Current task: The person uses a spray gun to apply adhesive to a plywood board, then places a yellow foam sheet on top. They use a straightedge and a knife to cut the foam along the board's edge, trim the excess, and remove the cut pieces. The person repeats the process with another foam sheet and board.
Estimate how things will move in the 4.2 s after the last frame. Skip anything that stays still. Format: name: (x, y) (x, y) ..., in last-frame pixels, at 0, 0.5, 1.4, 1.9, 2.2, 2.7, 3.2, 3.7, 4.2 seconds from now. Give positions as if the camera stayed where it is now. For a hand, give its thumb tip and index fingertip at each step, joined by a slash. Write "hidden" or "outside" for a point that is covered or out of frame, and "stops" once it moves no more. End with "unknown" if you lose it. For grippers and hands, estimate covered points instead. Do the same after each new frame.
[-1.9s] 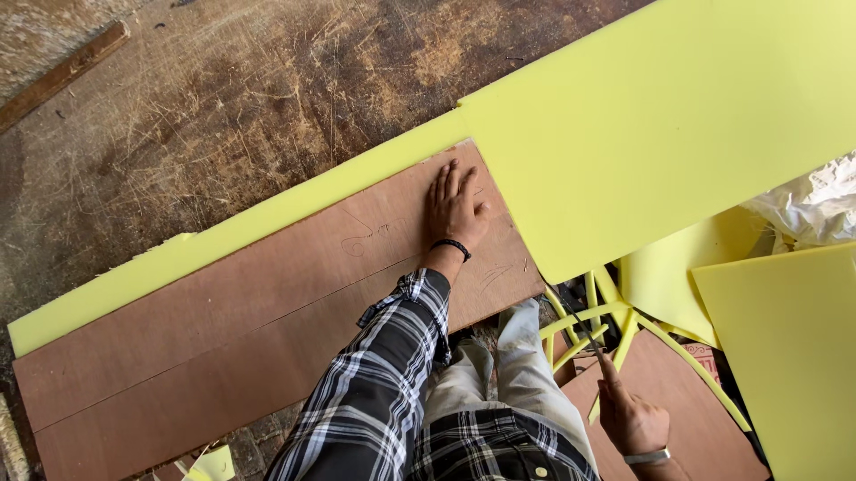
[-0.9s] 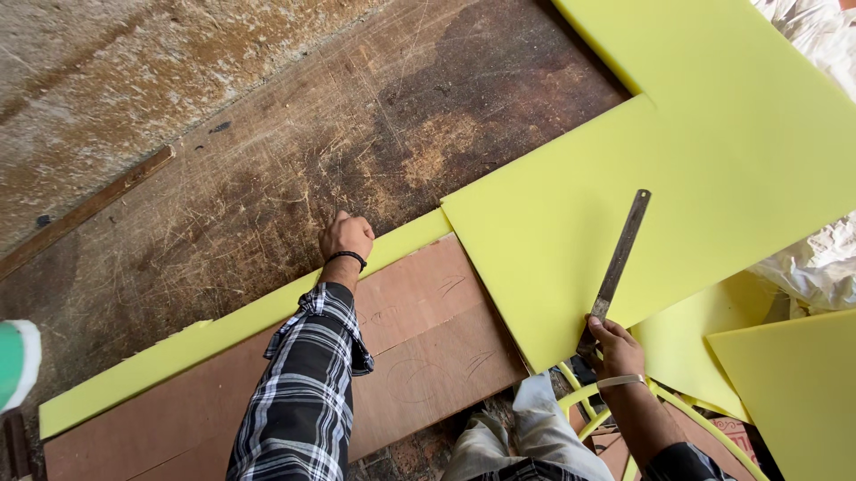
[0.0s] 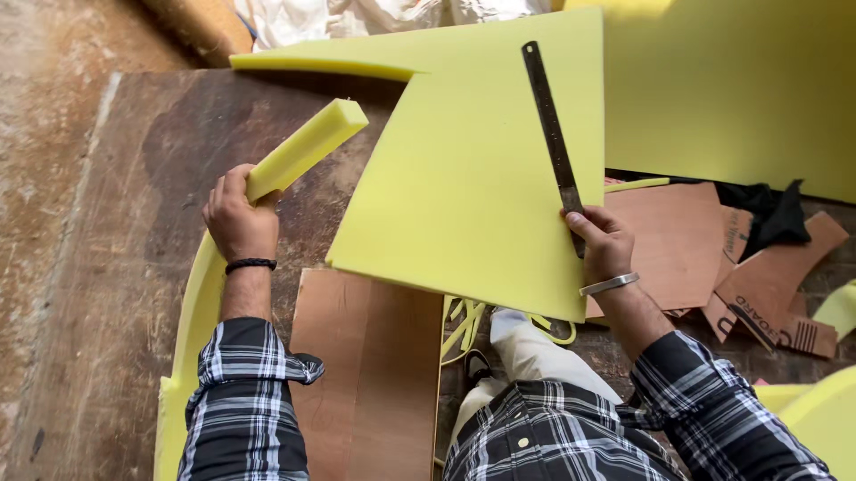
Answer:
long steel ruler blade: (552, 140) outside outside outside outside (660, 307) (418, 391) outside outside
notched yellow foam sheet: (481, 167) (755, 308) outside outside outside outside hidden hidden hidden
long thick yellow foam strip: (207, 261) (499, 173) (765, 287) outside outside outside hidden hidden hidden
left hand: (276, 191)/(255, 173) (557, 153)/(567, 121) (827, 370)/outside outside (698, 398)/(703, 383) (481, 411)/(467, 391) outside outside outside
right hand: (577, 217)/(573, 211) (840, 386)/(837, 376) outside outside outside (686, 367)/(678, 361) (489, 414)/(489, 412) outside outside

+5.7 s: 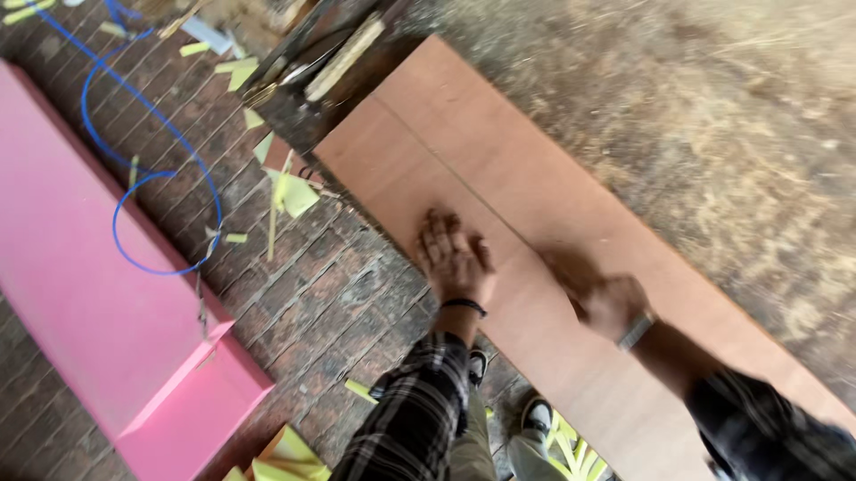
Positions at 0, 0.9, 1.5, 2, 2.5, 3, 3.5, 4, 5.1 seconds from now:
long steel ruler blade: (546, 261) (726, 457) outside outside outside outside outside outside outside
plywood plank padded with yellow foam: (522, 327) (522, 327) (522, 327) (543, 297) (591, 243) (537, 275) (543, 277) (555, 326) (605, 361)
left hand: (481, 237)/(452, 212) (596, 359)/(555, 287) (573, 367)/(550, 288) (534, 363)/(597, 319) (654, 309)/(671, 256) (640, 352)/(663, 342) (732, 480)/(735, 470) outside outside/(778, 476)
right hand: (578, 287)/(545, 257) outside/(739, 470) outside outside outside outside outside outside outside

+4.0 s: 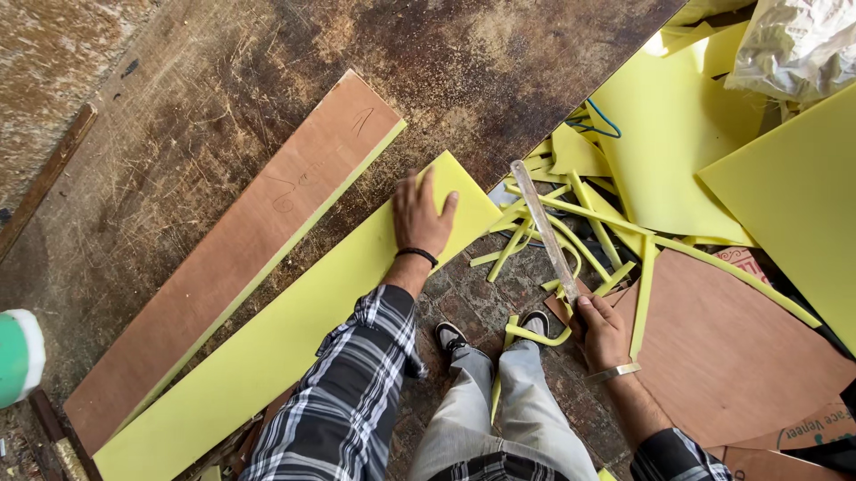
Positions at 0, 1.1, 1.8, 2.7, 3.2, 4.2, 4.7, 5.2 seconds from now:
long steel ruler blade: (544, 232) (475, 198) (513, 264) (566, 182) (579, 93) (501, 158) (513, 130) (449, 220)
plywood plank padded with yellow foam: (294, 334) (323, 296) (304, 300) (424, 173) (441, 161) (428, 192) (437, 178) (438, 185)
left hand: (463, 201)/(438, 171) (438, 223)/(421, 180) (435, 213)/(415, 172) (499, 162)/(493, 101) (512, 140)/(499, 77) (464, 183)/(471, 128) (457, 181)/(457, 133) (475, 129)/(470, 79)
right hand: (582, 300)/(573, 306) (526, 236)/(526, 255) (554, 293)/(550, 310) (527, 259)/(516, 256) (534, 179)/(518, 181) (470, 235)/(458, 238) (466, 226)/(453, 230) (420, 290)/(410, 293)

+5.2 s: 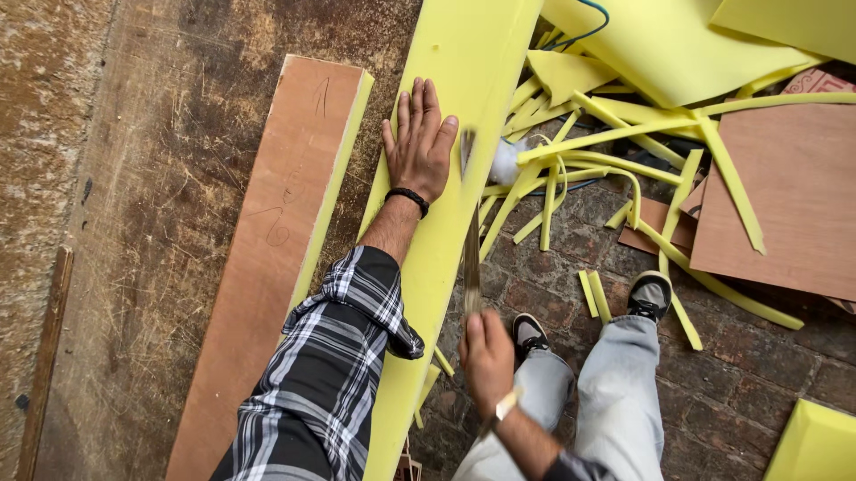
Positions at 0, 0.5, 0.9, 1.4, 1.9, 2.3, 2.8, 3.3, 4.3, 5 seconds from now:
long steel ruler blade: (471, 227) (463, 353) (442, 398) (411, 436) (397, 425) outside outside outside outside (422, 269)
plywood plank padded with yellow foam: (441, 194) (422, 281) (408, 325) (379, 394) (361, 433) (364, 456) (351, 467) (348, 441) (417, 361) (263, 386)
left hand: (450, 119)/(425, 82) (427, 362)/(407, 313) (418, 365)/(406, 319) (321, 402)/(352, 351) outside/(351, 460) outside/(353, 451) outside/(331, 440) outside/(320, 434) outside (439, 447)/(393, 393)
right hand: (477, 318)/(467, 327) (459, 409)/(451, 412) (445, 453)/(438, 455) outside outside outside outside outside outside (469, 353)/(477, 340)

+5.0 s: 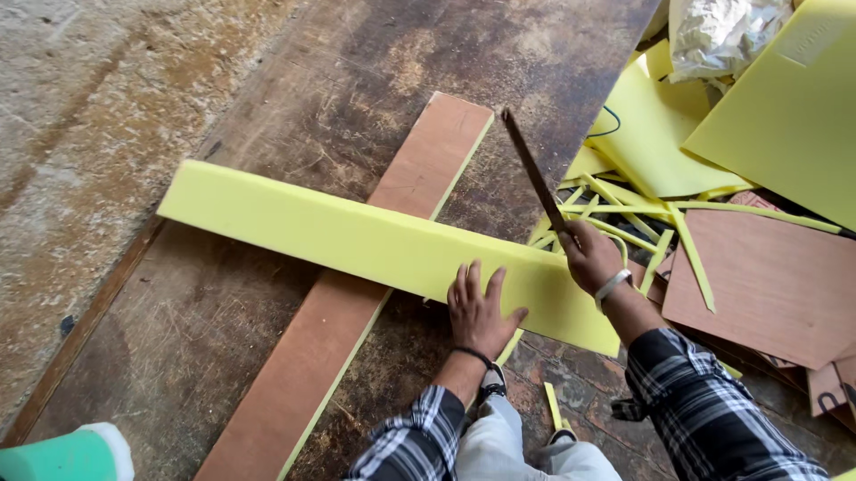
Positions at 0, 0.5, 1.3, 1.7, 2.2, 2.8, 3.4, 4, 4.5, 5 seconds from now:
long steel ruler blade: (534, 174) (632, 188) (577, 207) (583, 236) (578, 245) (578, 185) (611, 146) (590, 68) (559, 132) (553, 140)
plywood plank padded with yellow foam: (388, 250) (367, 247) (399, 217) (395, 217) (378, 227) (364, 245) (497, 161) (510, 129) (510, 134) (514, 156)
left hand: (523, 311)/(495, 265) (517, 224)/(525, 173) (541, 221)/(508, 179) (538, 219)/(507, 179) (540, 219)/(516, 174) (496, 231)/(492, 172) (561, 125)/(522, 95) (549, 114)/(517, 83) (546, 116)/(516, 83) (549, 120)/(521, 89)
right hand: (561, 238)/(564, 233) (646, 252)/(637, 260) (608, 245)/(604, 256) (603, 264)/(600, 274) (609, 297)/(607, 307) (589, 255)/(583, 259) (622, 203)/(610, 210) (585, 131)/(574, 141) (559, 170)/(549, 179) (550, 194)/(540, 202)

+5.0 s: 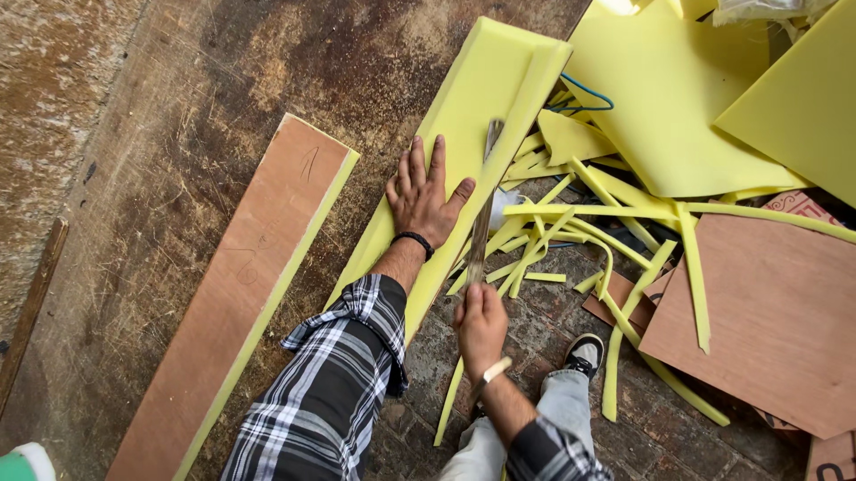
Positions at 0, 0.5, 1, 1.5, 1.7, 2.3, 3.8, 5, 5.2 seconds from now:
long steel ruler blade: (484, 207) (498, 189) (460, 274) (405, 425) (404, 371) outside outside outside outside
plywood plank padded with yellow foam: (428, 234) (433, 257) (418, 274) (381, 339) (366, 376) (298, 437) (319, 449) outside outside
left hand: (473, 186)/(438, 139) (437, 302)/(434, 255) (443, 283)/(429, 232) (372, 423)/(365, 375) (364, 438)/(355, 390) outside outside/(298, 441) outside outside
right hand: (477, 283)/(464, 291) (474, 304)/(462, 318) (439, 366)/(428, 373) (395, 475)/outside (386, 465)/(379, 477) outside outside outside outside

